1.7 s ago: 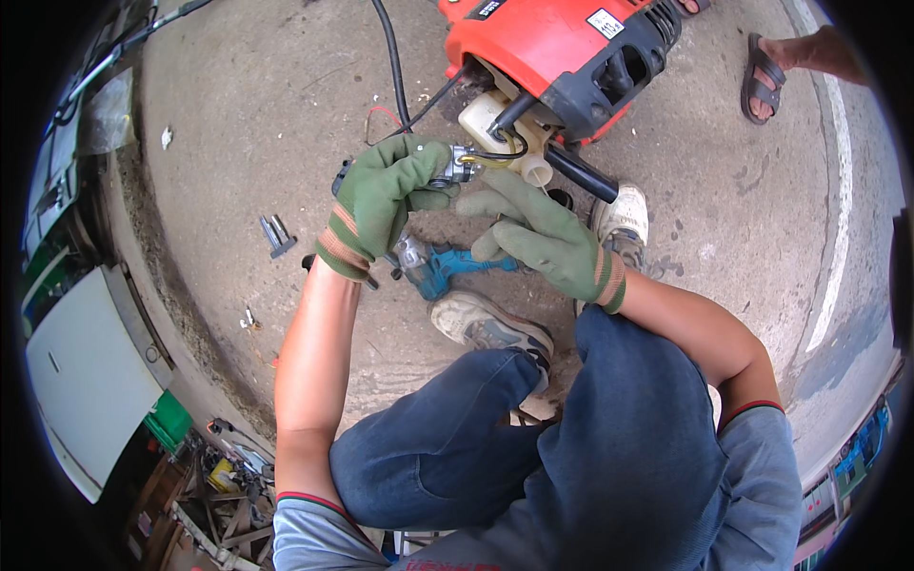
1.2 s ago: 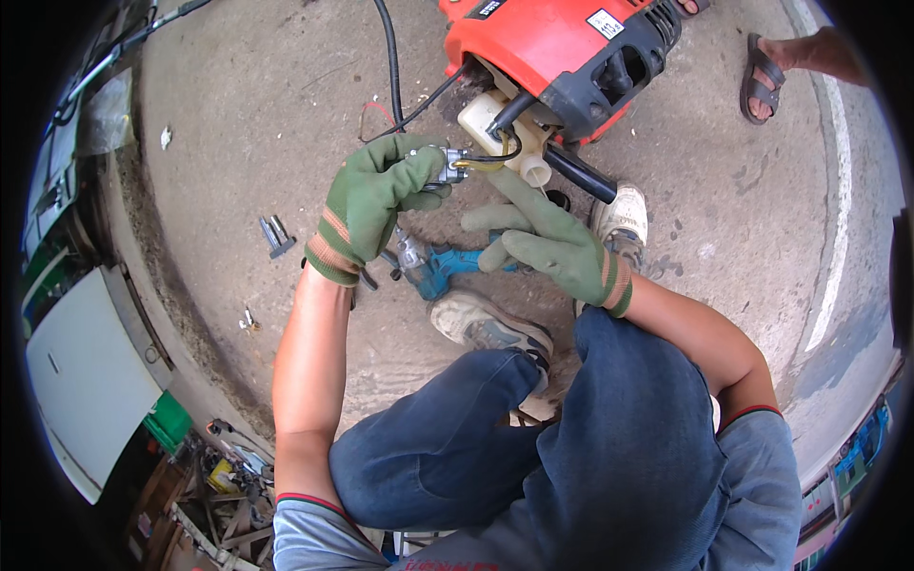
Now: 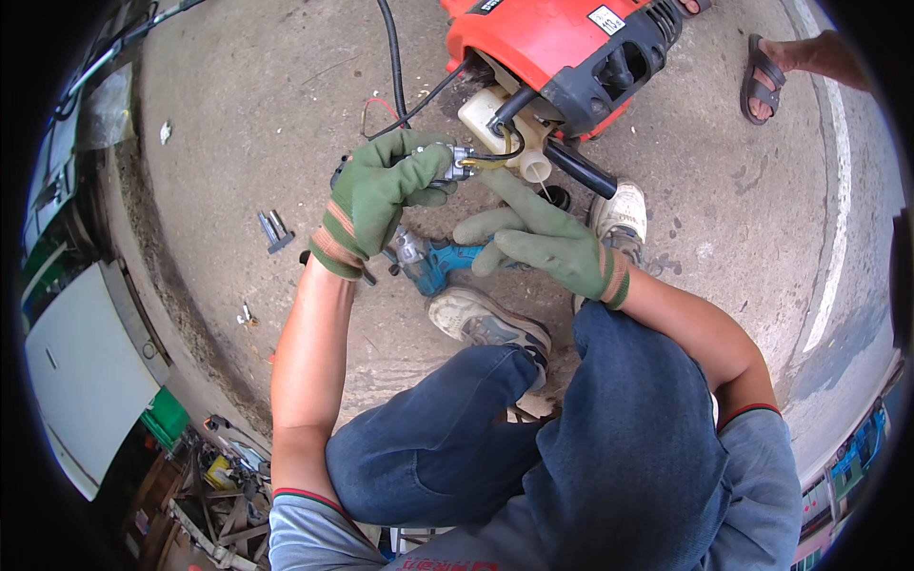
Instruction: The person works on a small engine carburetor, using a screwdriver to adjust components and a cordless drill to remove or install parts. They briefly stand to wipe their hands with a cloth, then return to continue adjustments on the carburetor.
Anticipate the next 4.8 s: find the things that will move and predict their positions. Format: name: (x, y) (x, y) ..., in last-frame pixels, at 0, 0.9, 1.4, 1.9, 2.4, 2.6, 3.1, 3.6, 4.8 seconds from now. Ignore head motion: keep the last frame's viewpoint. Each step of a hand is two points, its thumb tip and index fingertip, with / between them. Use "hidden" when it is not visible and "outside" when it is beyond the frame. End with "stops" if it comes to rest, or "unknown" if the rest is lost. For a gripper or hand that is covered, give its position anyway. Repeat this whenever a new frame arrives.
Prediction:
small metal carburetor: (456, 163) (448, 162) (454, 163) (445, 158) (445, 161) (445, 160) (455, 165) (438, 156) (427, 134)
left hand: (438, 147)/(449, 146) (430, 144)/(441, 142) (437, 146)/(446, 144) (423, 140)/(438, 143) (421, 140)/(435, 142) (421, 140)/(435, 142) (433, 142)/(447, 147) (410, 135)/(431, 142) (397, 108)/(424, 104)
right hand: (505, 242)/(481, 180) (509, 237)/(485, 177) (503, 236)/(475, 178) (510, 238)/(481, 181) (507, 239)/(477, 180) (506, 236)/(479, 179) (495, 250)/(471, 179) (505, 239)/(477, 182) (483, 214)/(467, 148)

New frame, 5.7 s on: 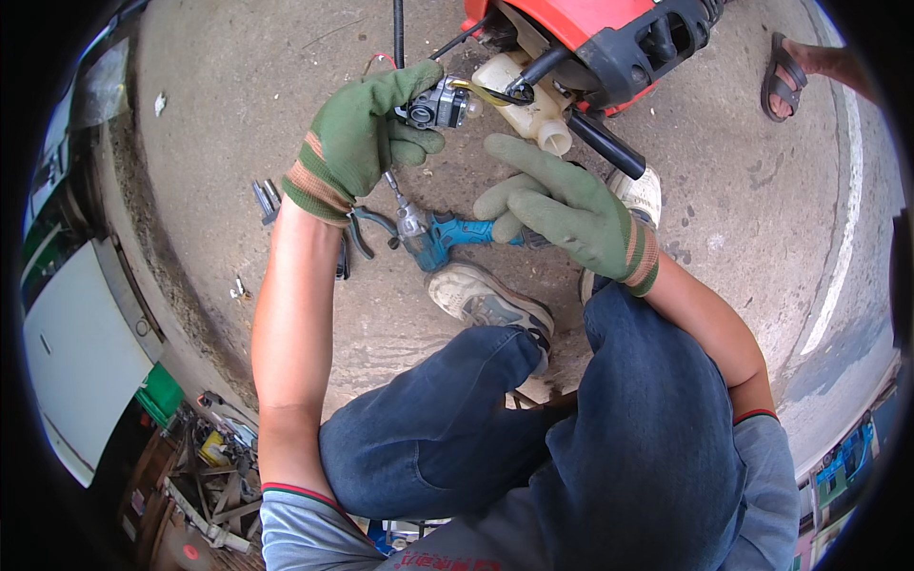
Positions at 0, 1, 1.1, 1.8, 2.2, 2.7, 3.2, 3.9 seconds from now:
small metal carburetor: (437, 107) (451, 64) (441, 68) (472, 57) (491, 51) (481, 60) (479, 62) (473, 62)
red and black brush cutter engine: (588, 34) (558, 26) (548, 24) (573, 43) stops
left hand: (404, 76)/(433, 70) (466, 32)/(456, 57) (464, 23)/(459, 50) (424, 47)/(440, 48) (470, 111)/(469, 96) (514, 94)/(500, 88) (510, 84)/(498, 85) (501, 87)/(489, 88)
right hand: (524, 204)/(493, 150) outside outside (456, 84)/(408, 50) (446, 49)/(432, 15) (435, 52)/(432, 30) (437, 48)/(435, 25) (429, 50)/(431, 28)

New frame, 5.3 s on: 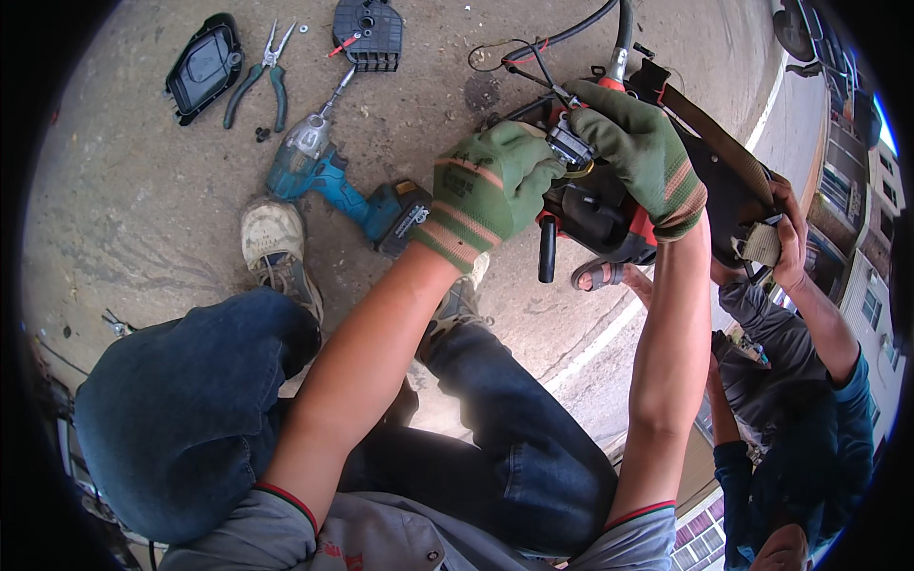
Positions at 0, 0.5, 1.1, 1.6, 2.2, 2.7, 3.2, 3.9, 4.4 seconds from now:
small metal carburetor: (570, 144) (572, 144) (567, 142) (567, 143) (568, 141) (568, 142) (565, 142) (564, 145) (542, 167)
left hand: (547, 169)/(548, 157) (547, 175)/(545, 160) (556, 164)/(546, 159) (555, 171)/(543, 166) (555, 162)/(549, 158) (557, 164)/(546, 157) (549, 165)/(540, 158) (548, 165)/(545, 158) (532, 184)/(540, 115)
right hand: (579, 117)/(572, 92) (581, 115)/(576, 94) (577, 110)/(573, 95) (573, 119)/(570, 92) (575, 114)/(571, 89) (576, 117)/(572, 94) (577, 116)/(568, 93) (565, 116)/(569, 87) (543, 133)/(545, 117)

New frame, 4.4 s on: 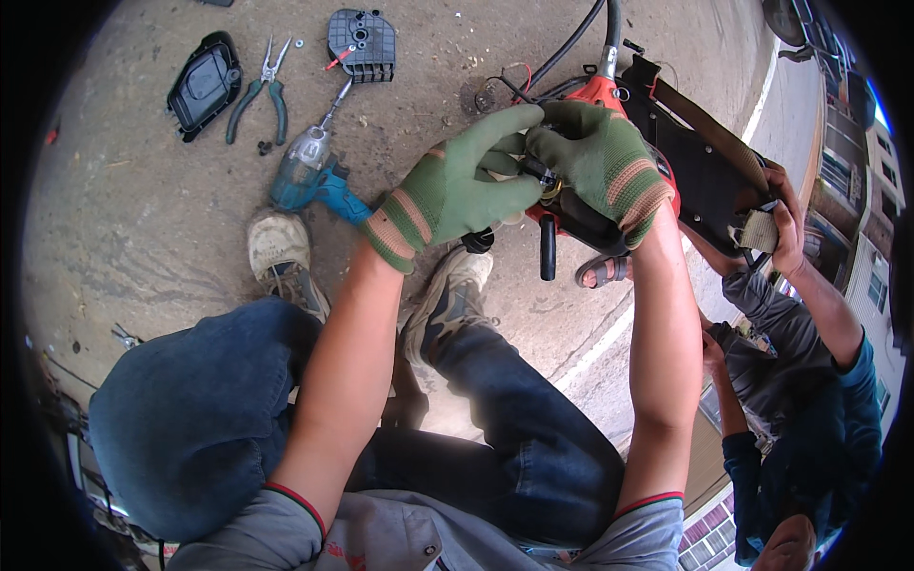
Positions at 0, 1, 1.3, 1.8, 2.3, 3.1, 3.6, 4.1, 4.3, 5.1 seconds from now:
small metal carburetor: (537, 167) (498, 177) (481, 168) (486, 152) (468, 146) (478, 141) (479, 149) (474, 148) (473, 145) (475, 117)
red and black brush cutter engine: (594, 200) (618, 175) (615, 178) (622, 181) (619, 181) (618, 180) (622, 180) (620, 180) (619, 179) (612, 175)
left hand: (528, 184)/(532, 117) (481, 193)/(496, 133) (459, 181)/(476, 125) (475, 174)/(474, 107) (490, 178)/(458, 91) (503, 170)/(479, 97) (500, 178)/(479, 99) (493, 181)/(477, 100) (496, 178)/(476, 100) (511, 148)/(467, 78)
right hand: (536, 134)/(538, 119) (648, 147)/(655, 128) (642, 146)/(653, 126) stops

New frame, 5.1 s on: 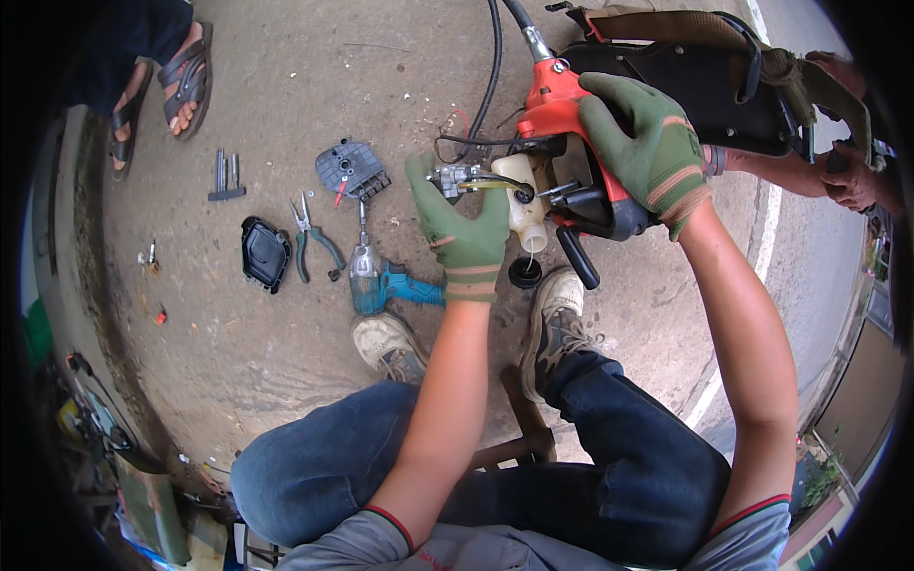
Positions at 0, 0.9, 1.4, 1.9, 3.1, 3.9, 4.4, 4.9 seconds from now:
small metal carburetor: (454, 180) (468, 182) (467, 188) (462, 194) (469, 207) (481, 217) (476, 217) (467, 214)
left hand: (501, 185)/(427, 154) (511, 193)/(441, 150) (513, 201)/(441, 157) (504, 206)/(436, 161) (506, 228)/(447, 172) (516, 234)/(461, 184) (511, 236)/(455, 182) (497, 232)/(451, 191)

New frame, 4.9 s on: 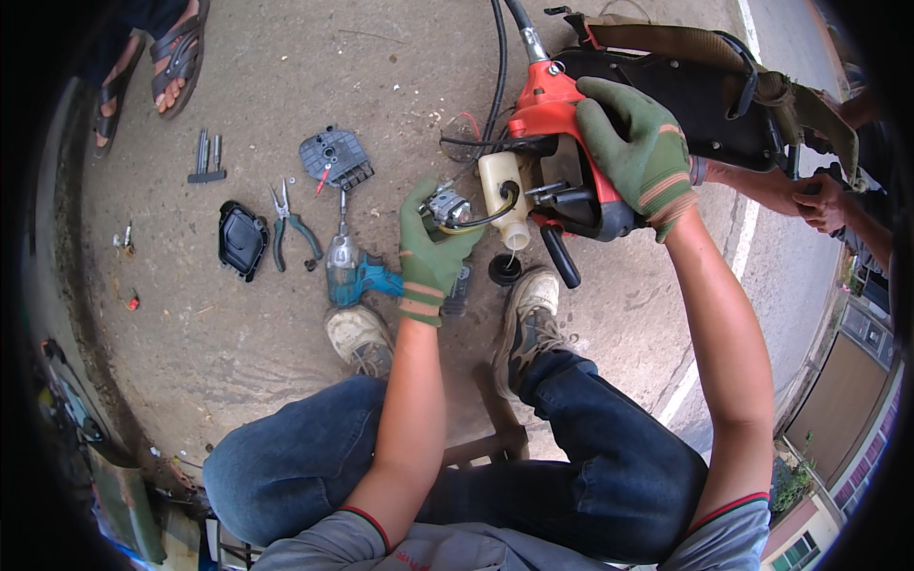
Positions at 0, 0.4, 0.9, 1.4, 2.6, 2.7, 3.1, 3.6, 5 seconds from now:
small metal carburetor: (448, 208) (464, 224) (469, 233) (456, 236) (502, 218) (498, 218) (471, 205) (516, 210) (460, 213)
left hand: (478, 228)/(434, 184) (457, 244)/(446, 201) (438, 215)/(460, 216) (426, 225)/(441, 206) (476, 211)/(498, 176) (473, 206)/(495, 175) (455, 181)/(477, 178) (500, 219)/(527, 198) (435, 200)/(473, 181)

